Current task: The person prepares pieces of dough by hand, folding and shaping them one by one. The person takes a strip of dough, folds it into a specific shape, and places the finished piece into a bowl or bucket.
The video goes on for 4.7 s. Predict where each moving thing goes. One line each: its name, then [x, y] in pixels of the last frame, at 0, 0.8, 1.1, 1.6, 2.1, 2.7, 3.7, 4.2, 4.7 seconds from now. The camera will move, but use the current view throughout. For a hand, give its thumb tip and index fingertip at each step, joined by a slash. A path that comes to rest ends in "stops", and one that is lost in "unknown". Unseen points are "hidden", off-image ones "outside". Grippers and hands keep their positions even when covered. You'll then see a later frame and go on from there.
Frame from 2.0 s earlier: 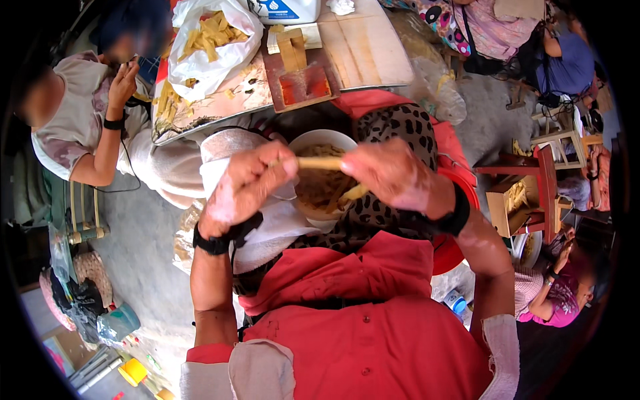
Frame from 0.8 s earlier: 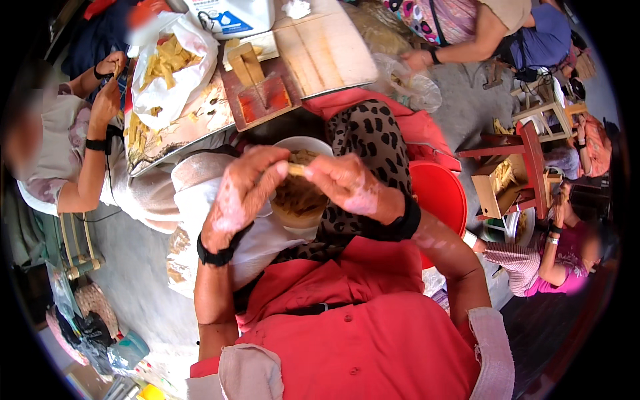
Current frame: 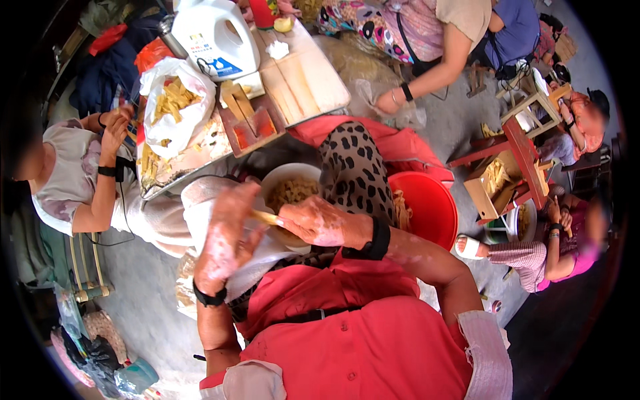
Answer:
long yellow dough strip: [266, 217] [233, 193] [290, 193] [299, 188] [286, 200] [284, 202] [285, 210] [286, 216] [290, 217]
left hand: [260, 220]/[258, 196] [199, 203]/[216, 206] [291, 211]/[294, 196] [292, 214]/[293, 206] [277, 200]/[280, 188] [277, 209]/[283, 198] [281, 211]/[296, 213] [276, 222]/[287, 225] [275, 229]/[282, 223]
right hand: [281, 223]/[290, 220] [263, 216]/[272, 214] [298, 206]/[297, 211] [305, 194]/[304, 206] [290, 209]/[296, 213] [288, 217]/[294, 218] [299, 214]/[306, 213] [302, 225]/[315, 210] [320, 216]/[326, 214]

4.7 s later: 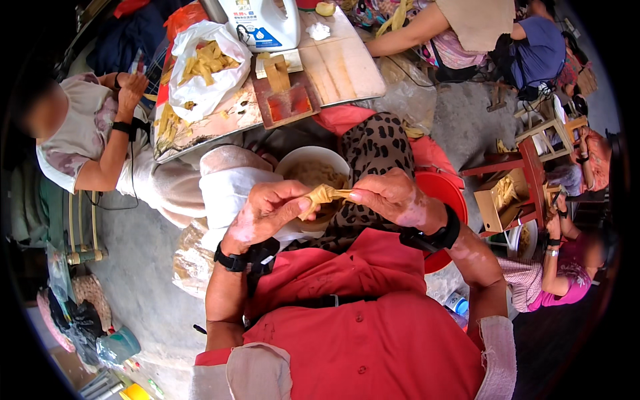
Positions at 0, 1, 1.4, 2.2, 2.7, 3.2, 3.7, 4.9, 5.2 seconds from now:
long yellow dough strip: [324, 195] [299, 137] [291, 98] [323, 142] [313, 179] [319, 201] [292, 199] [328, 166] [327, 162]
left hand: [308, 205]/[315, 201] [270, 137]/[272, 146] [270, 98]/[272, 107] [294, 135]/[293, 138] [295, 177]/[296, 176] [318, 211]/[317, 199] [259, 196]/[259, 212] [328, 185]/[332, 177] [328, 184]/[329, 178]
right hand: [355, 198]/[360, 196] [322, 140]/[334, 142] [309, 96]/[320, 104] [336, 144]/[340, 152] [327, 187]/[333, 186] [322, 205]/[329, 203] [323, 211]/[327, 209] [328, 180]/[330, 192] [334, 169]/[327, 186]

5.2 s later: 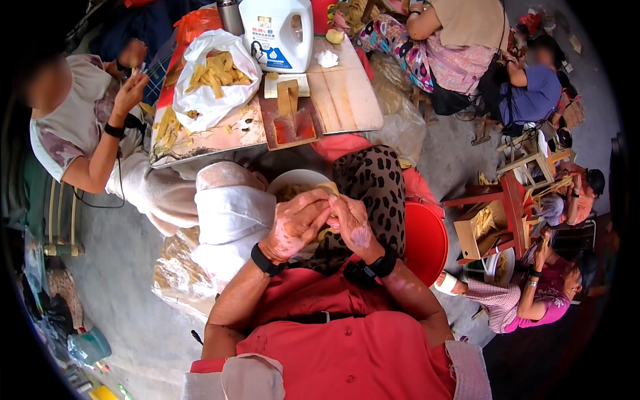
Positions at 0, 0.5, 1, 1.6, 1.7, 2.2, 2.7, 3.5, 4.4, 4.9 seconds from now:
long yellow dough strip: [328, 189] [323, 191] [323, 194] [315, 202] [314, 206] [316, 202] [322, 226] [322, 231] [308, 228] [296, 132]
left hand: [328, 210]/[330, 205] [307, 193]/[308, 180] [315, 200]/[319, 193] [304, 203]/[312, 195] [304, 206]/[313, 197] [312, 205]/[318, 207] [315, 225]/[321, 232] [298, 235]/[297, 240] [285, 227]/[283, 226] [280, 129]/[278, 140]
right hand: [333, 196]/[324, 211] [326, 198]/[319, 207] [321, 205]/[317, 213] [318, 210]/[321, 216] [317, 214]/[323, 218] [328, 210]/[329, 201] [330, 240]/[336, 218] [353, 235]/[356, 229] [330, 234]/[336, 230] [313, 134]/[320, 140]

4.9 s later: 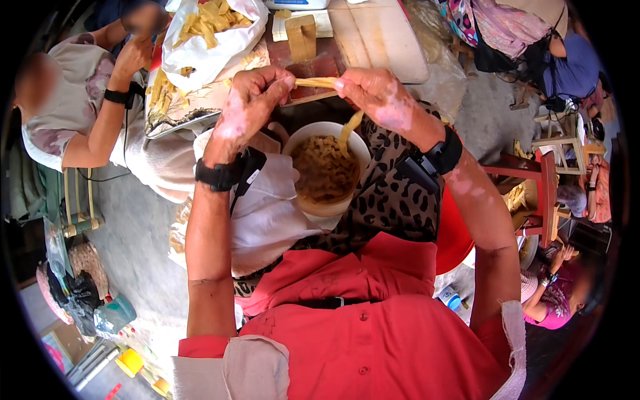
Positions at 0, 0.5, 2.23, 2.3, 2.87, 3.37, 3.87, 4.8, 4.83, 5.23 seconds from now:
long yellow dough strip: [316, 83] [347, 87] [336, 200] [334, 200] [368, 163] [367, 166] [355, 174] [351, 187] [350, 187] [348, 195]
left hand: [292, 80]/[291, 94] [279, 78]/[282, 88] [304, 208]/[298, 208] [291, 201]/[289, 208] [352, 186]/[365, 170] [354, 194]/[358, 185] [335, 167]/[336, 156] [339, 186]/[346, 179] [339, 188]/[347, 180] [344, 205]/[346, 191]
right hand: [338, 86]/[349, 95] [354, 92]/[361, 99] [368, 209]/[371, 210] [366, 208]/[367, 209] [375, 186]/[361, 186] [357, 187]/[356, 169] [356, 187]/[350, 177] [347, 204]/[342, 180] [347, 206]/[343, 182] [352, 200]/[353, 199]

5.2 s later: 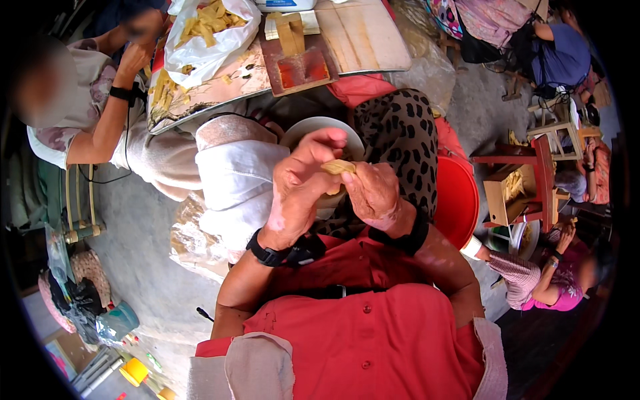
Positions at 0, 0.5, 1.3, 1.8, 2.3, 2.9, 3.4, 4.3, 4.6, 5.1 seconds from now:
long yellow dough strip: [338, 167] [342, 169] [341, 189] [361, 221] [309, 97] [313, 67] [328, 123] [327, 165] [353, 208] [294, 177]
left hand: [334, 176]/[335, 162] [331, 171]/[343, 181] [316, 200]/[328, 182] [343, 228]/[340, 224] [278, 94]/[279, 108] [283, 61]/[284, 73] [299, 114]/[299, 107] [333, 179]/[334, 155] [354, 216]/[346, 207] [252, 163]/[251, 189]
right hand: [342, 174]/[343, 172] [348, 180]/[364, 174] [372, 190]/[373, 182] [374, 219]/[380, 215] [338, 104]/[346, 104] [332, 67]/[340, 75] [346, 129]/[352, 137] [342, 179]/[347, 175] [361, 208]/[372, 206] [319, 197]/[321, 188]

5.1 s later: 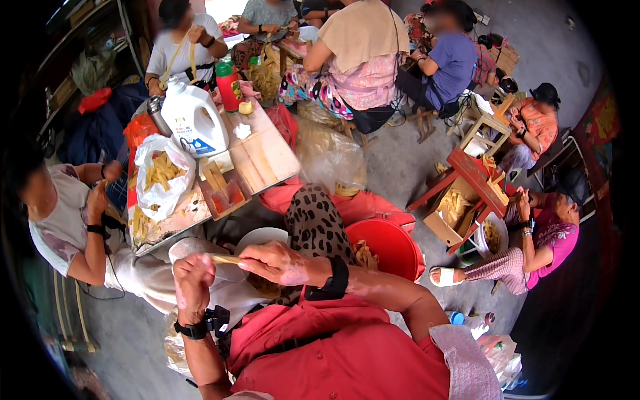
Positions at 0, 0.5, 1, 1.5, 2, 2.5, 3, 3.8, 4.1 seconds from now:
long yellow dough strip: [227, 259] [234, 225] [259, 237] [260, 237] [258, 247] [259, 252] [260, 257] [263, 251] [260, 258]
left hand: [203, 254]/[206, 271] [230, 237]/[237, 231] [264, 254]/[265, 242] [253, 245]/[251, 238] [249, 243]/[252, 241] [258, 253]/[259, 248] [254, 255]/[258, 255] [256, 254]/[263, 262] [249, 259]/[258, 262]
right hand: [242, 266]/[245, 263] [246, 240]/[248, 243] [266, 239]/[264, 249] [264, 236]/[263, 243] [261, 250]/[266, 253] [263, 259]/[269, 260] [267, 262]/[272, 263] [271, 260]/[281, 255] [273, 262]/[275, 251]

